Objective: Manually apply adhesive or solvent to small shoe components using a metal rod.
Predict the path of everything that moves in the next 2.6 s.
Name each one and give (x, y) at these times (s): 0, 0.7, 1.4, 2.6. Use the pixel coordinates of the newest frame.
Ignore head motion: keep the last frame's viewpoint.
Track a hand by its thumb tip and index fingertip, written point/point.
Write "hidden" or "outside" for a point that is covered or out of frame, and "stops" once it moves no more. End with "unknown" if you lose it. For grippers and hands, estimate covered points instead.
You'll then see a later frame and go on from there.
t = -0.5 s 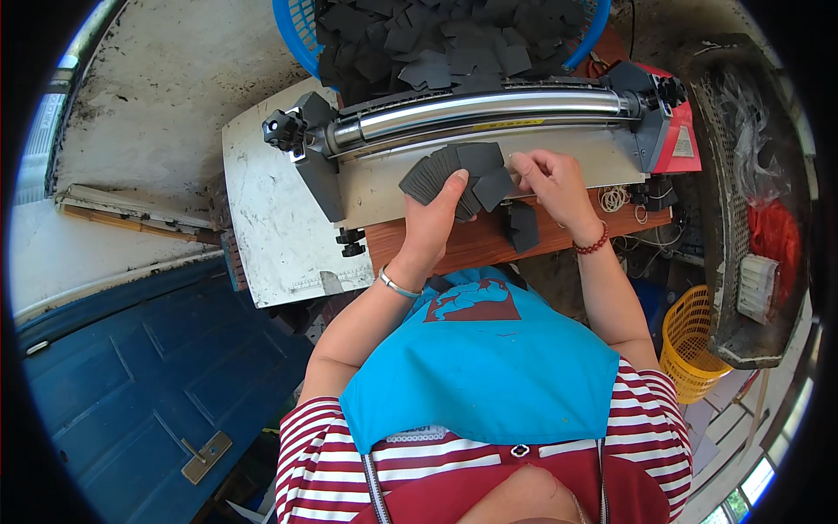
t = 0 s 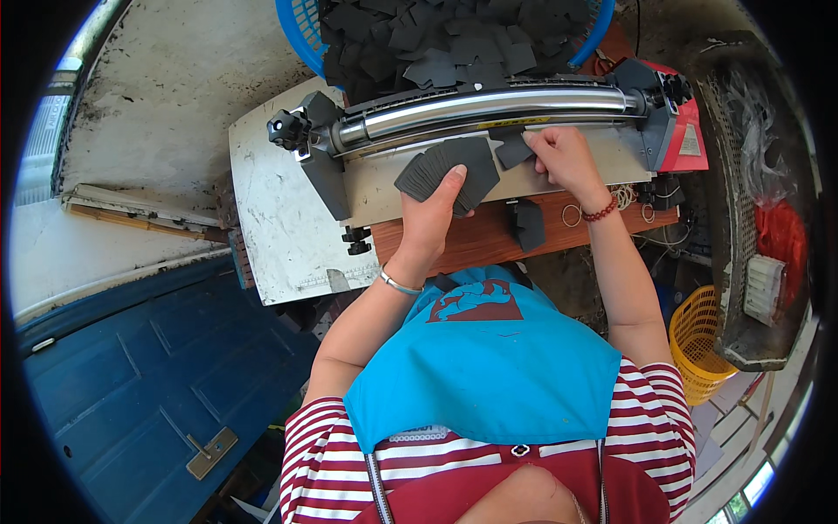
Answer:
fanned stack of dark grey shoe pieces: (445, 172) (438, 167) (437, 166) (451, 156)
left hand: (461, 167)/(461, 163) (447, 162)/(454, 158) (445, 161)/(449, 156) (476, 155)/(478, 152)
right hand: (523, 143)/(533, 164) (494, 169)/(503, 190) (505, 142)/(517, 165) (498, 154)/(509, 175)

